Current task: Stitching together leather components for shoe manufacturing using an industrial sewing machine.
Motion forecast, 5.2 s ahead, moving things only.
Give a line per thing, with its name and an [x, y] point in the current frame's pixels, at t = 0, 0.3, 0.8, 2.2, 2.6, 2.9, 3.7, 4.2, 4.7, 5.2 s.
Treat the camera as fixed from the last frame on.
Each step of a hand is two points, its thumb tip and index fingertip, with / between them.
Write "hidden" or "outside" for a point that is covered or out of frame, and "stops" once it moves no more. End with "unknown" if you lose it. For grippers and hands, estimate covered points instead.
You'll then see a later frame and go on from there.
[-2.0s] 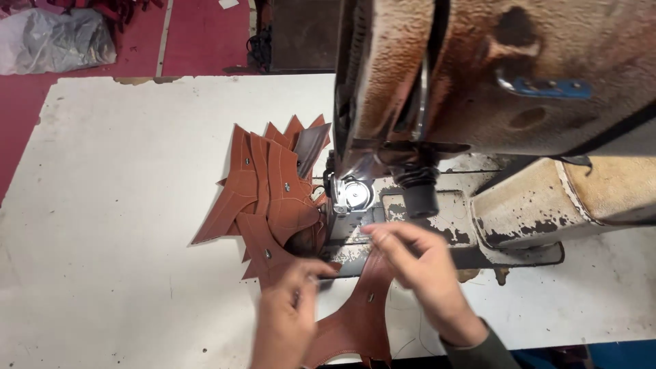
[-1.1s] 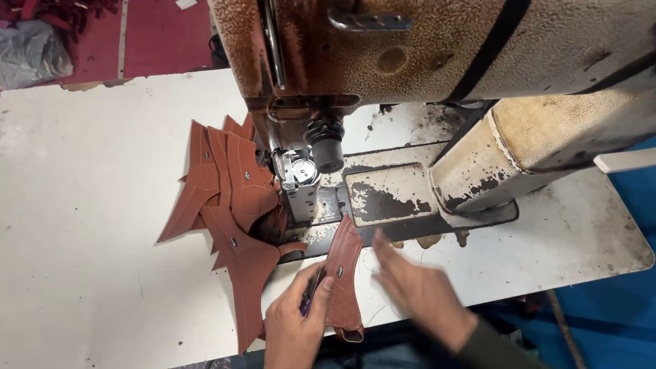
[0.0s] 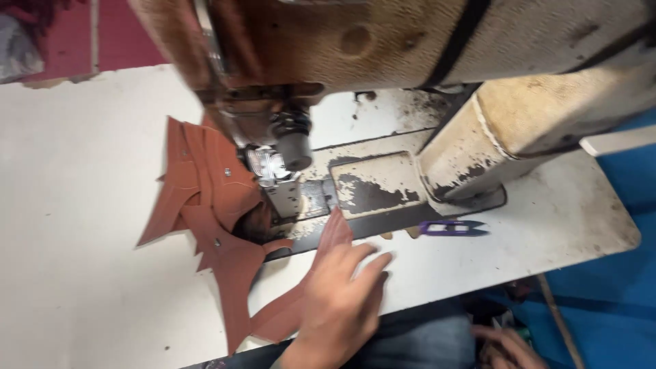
brown leather shoe upper: [232, 262] [232, 262] [232, 262] [232, 262] [227, 265] [222, 264] [136, 211] [143, 157] stops
brown leather shoe upper: [308, 282] [308, 282] [308, 282] [308, 282] [308, 282] [308, 282] [315, 291] [330, 289] [258, 169] [257, 169]
metal bobbin cover plate: hidden [348, 216] [299, 168] [286, 165] stops
left hand: [380, 282]/[385, 254] [182, 300]/[172, 282] [175, 293]/[163, 281] [172, 294]/[163, 284] [209, 286]/[185, 256] [212, 293]/[180, 256] [163, 259]/[139, 248] [300, 302]/[285, 288] [218, 149]/[223, 123] [227, 138]/[234, 134]

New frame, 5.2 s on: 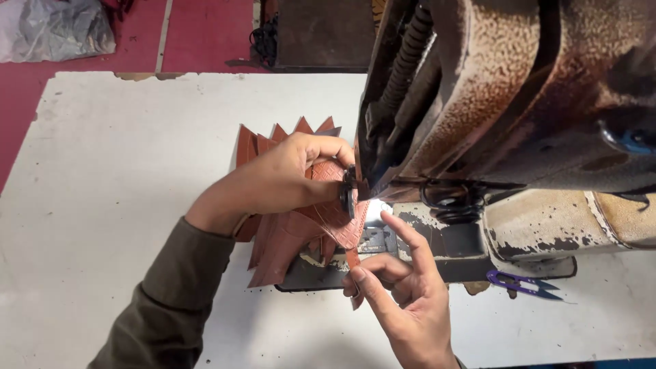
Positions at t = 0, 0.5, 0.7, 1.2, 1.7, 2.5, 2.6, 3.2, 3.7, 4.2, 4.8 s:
brown leather shoe upper: [333, 205] [347, 197] [349, 196] [338, 176] [322, 249] [408, 287] [421, 289] [383, 242] [341, 264] [333, 289] [374, 276]
left hand: [347, 191]/[352, 186] [341, 177]/[346, 173] [340, 175]/[347, 172] [326, 198]/[338, 189] [340, 252]/[347, 227] [336, 222]/[337, 205] [333, 222]/[338, 202] [323, 193]/[323, 165] [321, 202]/[331, 189] [324, 235]/[330, 210] [333, 240]/[330, 217]
right hand: [358, 274]/[387, 214] [358, 273]/[368, 235] [363, 267]/[359, 230] [405, 242]/[372, 204] [405, 248]/[376, 201] [368, 290]/[373, 241] [351, 301]/[372, 237] [374, 256]/[380, 191] [383, 240]/[374, 216] [366, 273]/[375, 219] [375, 269]/[373, 217]

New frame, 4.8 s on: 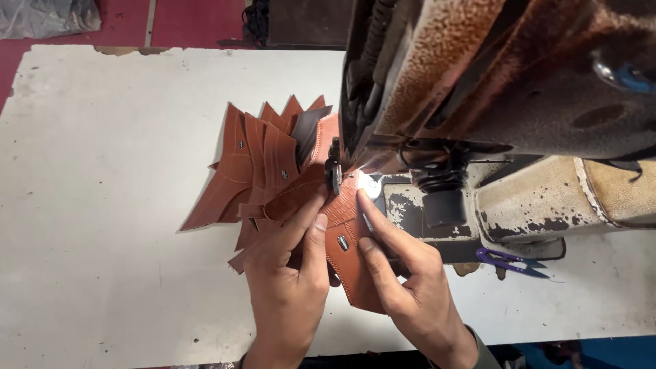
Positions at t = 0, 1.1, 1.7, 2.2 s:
brown leather shoe upper: [340, 215] [333, 196] [328, 197] [324, 179]
left hand: [321, 218]/[319, 195] [317, 164]/[332, 150] [315, 218]/[330, 192] [321, 199]/[332, 181]
right hand: [365, 248]/[363, 196] [358, 220]/[364, 175] [377, 243]/[363, 211] [393, 208]/[375, 174]

